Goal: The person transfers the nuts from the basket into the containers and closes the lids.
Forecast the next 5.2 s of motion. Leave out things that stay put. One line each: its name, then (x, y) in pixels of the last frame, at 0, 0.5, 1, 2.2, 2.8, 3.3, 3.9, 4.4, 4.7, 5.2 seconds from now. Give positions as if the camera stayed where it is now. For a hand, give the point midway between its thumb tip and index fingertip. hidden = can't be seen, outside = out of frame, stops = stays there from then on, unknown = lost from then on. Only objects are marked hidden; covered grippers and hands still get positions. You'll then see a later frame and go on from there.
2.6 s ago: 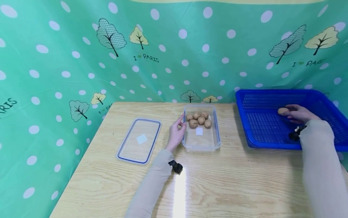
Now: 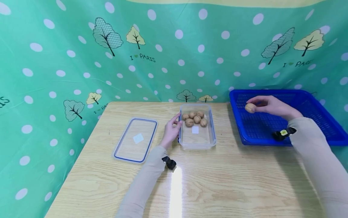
walnut: (250, 108) (237, 110) (219, 117) (201, 141) stops
clear lid with blue seal: (136, 140) (136, 140) (136, 140) (136, 140) (136, 140) (136, 140) (136, 140) (136, 140) (139, 140) (143, 134)
left hand: (179, 117) (179, 117) (179, 117) (178, 118) (162, 122) (137, 126) (117, 129) (117, 133) (120, 134) (124, 131)
right hand: (249, 106) (235, 109) (218, 115) (205, 126) (193, 128) (179, 128) (154, 133) (151, 139) (152, 137) (156, 129)

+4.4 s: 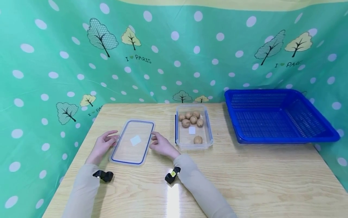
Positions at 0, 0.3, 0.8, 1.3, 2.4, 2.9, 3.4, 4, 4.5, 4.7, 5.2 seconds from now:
clear lid with blue seal: (133, 142) (135, 141) (140, 135) (157, 131) (185, 128) (187, 125) (184, 108) (191, 123) (194, 125) (194, 123) (195, 122)
left hand: (113, 135) (116, 136) (120, 133) (133, 129) (161, 128) (162, 123) (162, 113) (169, 120) (171, 122) (172, 123) (174, 123)
right hand: (148, 140) (149, 138) (153, 130) (172, 124) (203, 124) (206, 122) (204, 117) (208, 118) (211, 119) stops

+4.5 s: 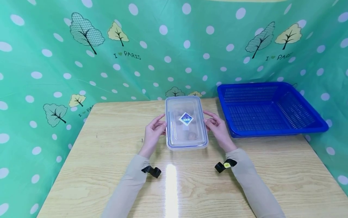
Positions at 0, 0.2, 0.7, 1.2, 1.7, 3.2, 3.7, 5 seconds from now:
clear lid with blue seal: (186, 122) (186, 120) (187, 119) (187, 120) (187, 120) (182, 113) stops
clear plastic container with blue latches: (187, 124) (187, 124) (187, 124) (187, 124) (187, 124) (182, 117) stops
right hand: (203, 116) (203, 116) (203, 116) (203, 118) (201, 119) (196, 111) stops

